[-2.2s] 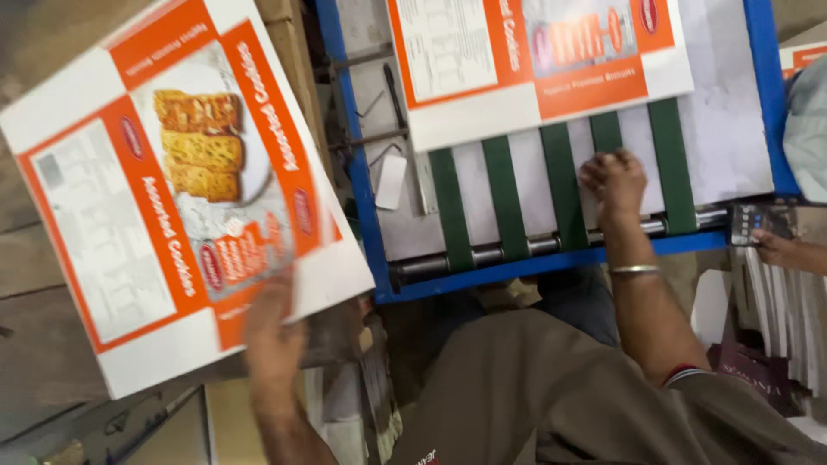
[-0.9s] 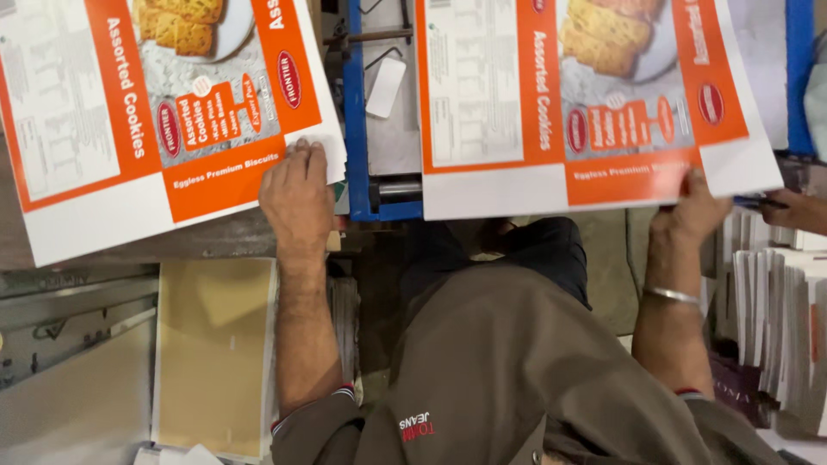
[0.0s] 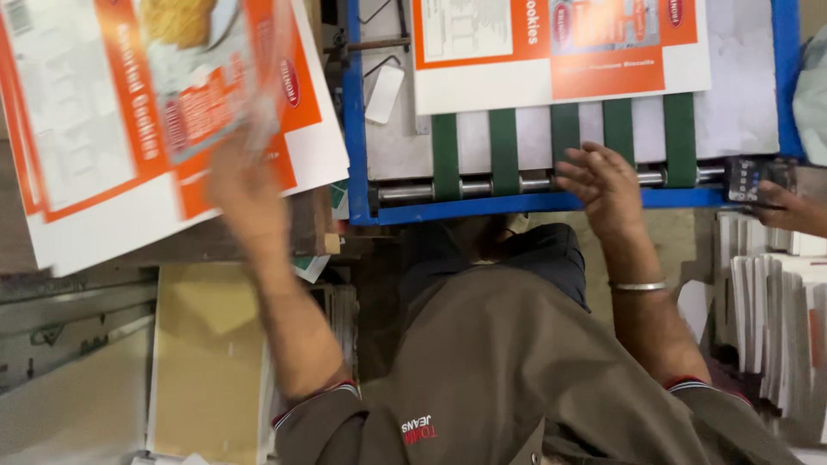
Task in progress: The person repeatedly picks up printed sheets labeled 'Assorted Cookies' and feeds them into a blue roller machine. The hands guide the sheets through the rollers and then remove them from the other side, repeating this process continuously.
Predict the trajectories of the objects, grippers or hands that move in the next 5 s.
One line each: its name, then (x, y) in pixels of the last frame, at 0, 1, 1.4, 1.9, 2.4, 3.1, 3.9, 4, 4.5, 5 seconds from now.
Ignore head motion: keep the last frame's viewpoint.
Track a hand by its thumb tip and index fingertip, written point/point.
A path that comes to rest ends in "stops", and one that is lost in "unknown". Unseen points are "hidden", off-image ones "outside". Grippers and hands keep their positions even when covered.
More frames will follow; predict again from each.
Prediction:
orange printed cookie sheet: (140, 84) (572, 60) (553, 78) (586, 17) outside outside hidden hidden hidden hidden
orange printed cookie sheet: (278, 149) (278, 149) (278, 149) (278, 149) (278, 149) (339, 88) (559, 43) (560, 45) outside outside
left hand: (266, 157)/(255, 127) (312, 158)/(311, 140) (313, 170)/(309, 143) (312, 170)/(301, 146) (301, 186)/(285, 153) (471, 218)/(460, 170) (309, 163)/(303, 140) (309, 164)/(305, 140) (311, 161)/(308, 138) (313, 176)/(290, 142)
right hand: (595, 154)/(583, 144) (721, 134)/(740, 114) (696, 199)/(714, 175) (687, 127)/(696, 115) (657, 147)/(650, 144) (528, 156)/(526, 133) (711, 169)/(731, 144) (707, 184)/(727, 158) (712, 113)/(731, 96) (665, 141)/(665, 134)

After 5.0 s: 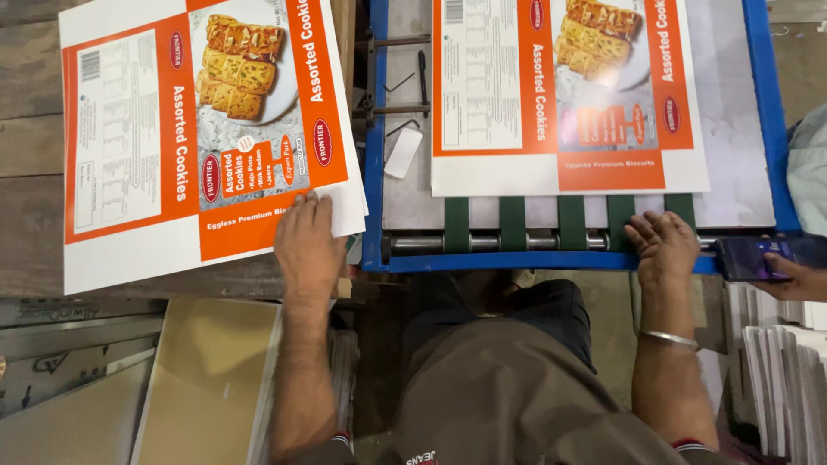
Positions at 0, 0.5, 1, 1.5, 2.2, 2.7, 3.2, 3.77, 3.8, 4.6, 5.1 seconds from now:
orange printed cookie sheet: (207, 127) (241, 154) (473, 145) (576, 124) (568, 100) (526, 81) (526, 81) hidden hidden hidden hidden
orange printed cookie sheet: hidden (198, 138) (198, 138) (198, 138) (198, 138) (186, 139) (336, 131) (569, 95) (577, 99) (572, 119) (534, 84)
left hand: (342, 226)/(326, 196) (361, 222)/(358, 200) (403, 245)/(378, 204) (332, 215)/(332, 200) (337, 213)/(336, 193) (298, 220)/(292, 193) (476, 247)/(468, 206) (350, 214)/(336, 183) (345, 211)/(335, 182) (328, 204)/(326, 183) (329, 217)/(328, 193)
right hand: (663, 215)/(663, 209) (542, 229)/(527, 210) (655, 187)/(669, 168) (722, 220)/(742, 200) (702, 188)/(714, 174) (658, 210)/(653, 205) (504, 219)/(489, 201) (714, 179)/(734, 159) (719, 179)/(738, 160) (703, 214)/(722, 196) (651, 203)/(641, 196)

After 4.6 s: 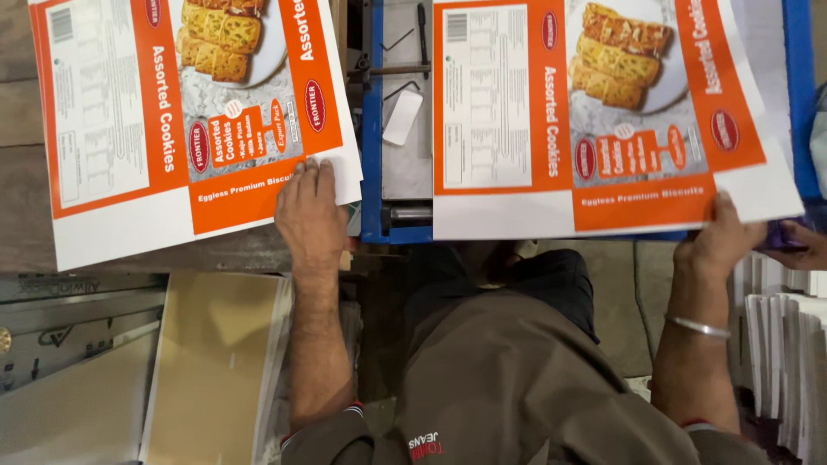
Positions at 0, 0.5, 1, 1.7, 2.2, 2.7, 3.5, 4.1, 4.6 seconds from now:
orange printed cookie sheet: (597, 97) (559, 57) (559, 57) (559, 57) hidden hidden hidden hidden hidden
orange printed cookie sheet: (191, 103) (191, 103) (177, 115) (539, 79) (593, 115) (607, 93) (573, 20) stops
orange printed cookie sheet: hidden hidden (186, 109) (186, 109) (186, 109) (186, 109) (177, 97) (283, 107) (575, 82)
left hand: (327, 185)/(325, 163) (329, 199)/(328, 174) (291, 185)/(287, 158) (373, 208)/(346, 170) (333, 195)/(329, 172) (330, 193)/(332, 173) (281, 193)/(275, 167) (433, 215)/(433, 184) (366, 204)/(344, 171)
right hand: (719, 194)/(740, 175) (663, 181)/(653, 173) (604, 190)/(594, 176) (702, 163)/(723, 135) (727, 221)/(751, 199) (730, 183)/(752, 162) (642, 200)/(632, 192) (483, 199)/(466, 173) (706, 171)/(732, 144)

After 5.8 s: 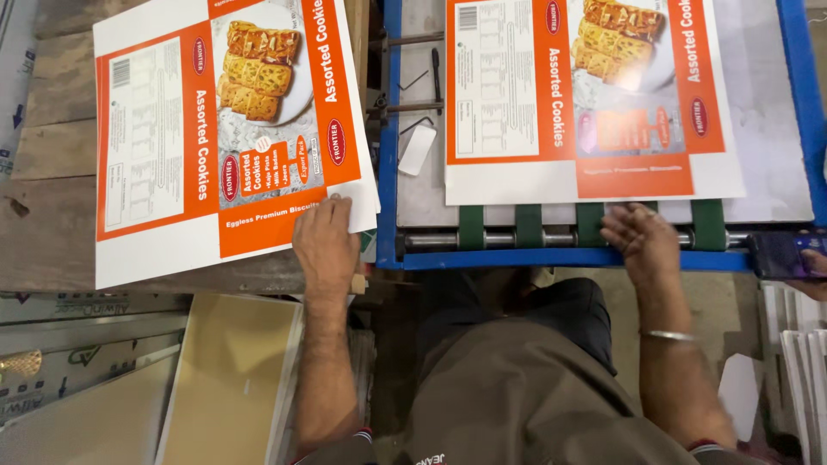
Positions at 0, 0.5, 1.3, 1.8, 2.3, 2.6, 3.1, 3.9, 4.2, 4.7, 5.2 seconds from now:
orange printed cookie sheet: (230, 133) (221, 138) (622, 83) (608, 148) (611, 94) (629, 70) (629, 70) (629, 70) hidden hidden hidden
orange printed cookie sheet: hidden (234, 121) (234, 121) (234, 121) (234, 121) (234, 121) (218, 117) (515, 132) (609, 104) (614, 97) (586, 40)
left hand: (345, 219)/(347, 197) (313, 206)/(308, 179) (363, 215)/(350, 184) (343, 198)/(345, 183) (344, 203)/(344, 184) (342, 205)/(342, 187) (322, 210)/(316, 185) (417, 223)/(397, 188) (351, 200)/(346, 175) (348, 201)/(349, 182) (351, 215)/(347, 186)
right hand: (643, 210)/(633, 204) (583, 216)/(569, 202) (750, 173)/(780, 148) (726, 264)/(755, 245) (708, 177)/(722, 162) (668, 201)/(661, 193) (620, 217)/(610, 208) (685, 182)/(699, 156) (756, 198)/(782, 175) (753, 209)/(781, 186) (675, 195)/(666, 190)

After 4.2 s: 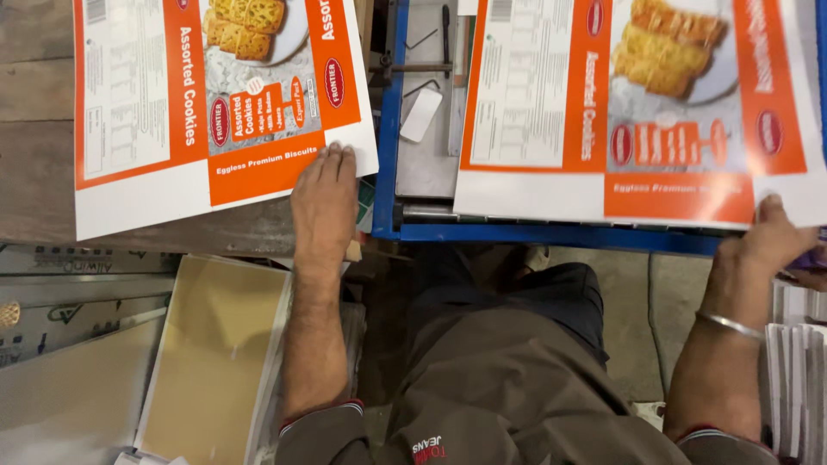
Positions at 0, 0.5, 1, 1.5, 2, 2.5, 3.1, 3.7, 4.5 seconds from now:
orange printed cookie sheet: (633, 88) (651, 79) (636, 9) (636, 9) (636, 9) hidden hidden hidden hidden
orange printed cookie sheet: (217, 84) (217, 84) (217, 84) (175, 71) (418, 103) (650, 93) (647, 82) (632, 15) (632, 15)
orange printed cookie sheet: hidden hidden hidden (231, 71) (231, 71) (231, 71) (231, 71) (231, 71) (386, 93)
left hand: (351, 172)/(347, 145) (348, 173)/(349, 152) (349, 188)/(348, 157) (270, 133)/(266, 110) (449, 231)/(439, 184) (357, 179)/(356, 147) (350, 170)/(355, 146) (349, 180)/(340, 146) (511, 241)/(503, 187)
right hand: (761, 198)/(790, 177) (757, 209)/(788, 187) (680, 189)/(671, 184) (616, 186)/(602, 174) (594, 175)/(597, 149) (766, 226)/(802, 210) (754, 206)/(778, 185) (680, 200)/(673, 192) (538, 194)/(532, 169)

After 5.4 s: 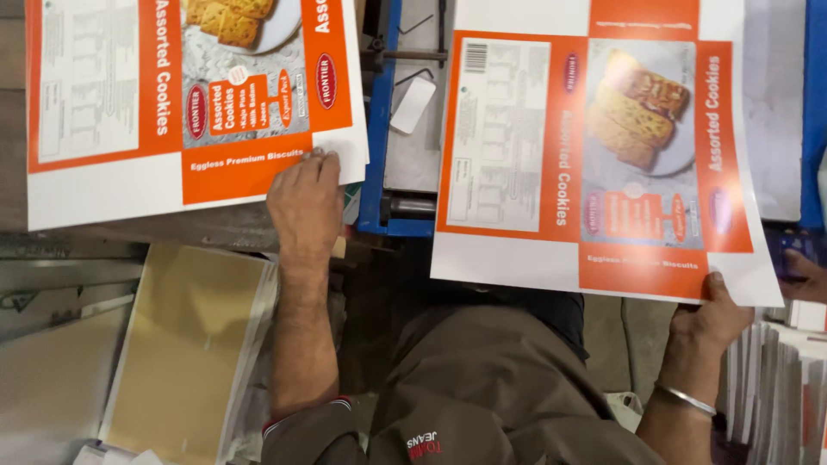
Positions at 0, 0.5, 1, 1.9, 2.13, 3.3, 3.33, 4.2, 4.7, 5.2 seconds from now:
orange printed cookie sheet: (597, 142) (630, 93) (757, 32) (757, 32) (757, 32) hidden hidden hidden hidden hidden
orange printed cookie sheet: (191, 75) (191, 75) (191, 75) (448, 120) (563, 125) (625, 99) (624, 99) (726, 82) (726, 82) hidden
orange printed cookie sheet: hidden hidden hidden (224, 67) (224, 67) (224, 67) (224, 67) (358, 123) (557, 120) (599, 138)
left hand: (333, 174)/(332, 155) (331, 178)/(333, 159) (332, 184)/(321, 155) (469, 243)/(462, 198) (378, 196)/(354, 153) (334, 190)/(337, 165) (335, 190)/(337, 165) (481, 230)/(483, 195) (395, 204)/(377, 164) (335, 180)/(331, 151)
right hand: (714, 272)/(738, 252) (723, 197)/(739, 183) (638, 215)/(629, 205) (596, 208)/(596, 184) (705, 210)/(729, 187) (696, 190)/(705, 176) (690, 190)/(696, 177) (534, 217)/(517, 197) (695, 210)/(716, 189) (719, 264)/(747, 244)

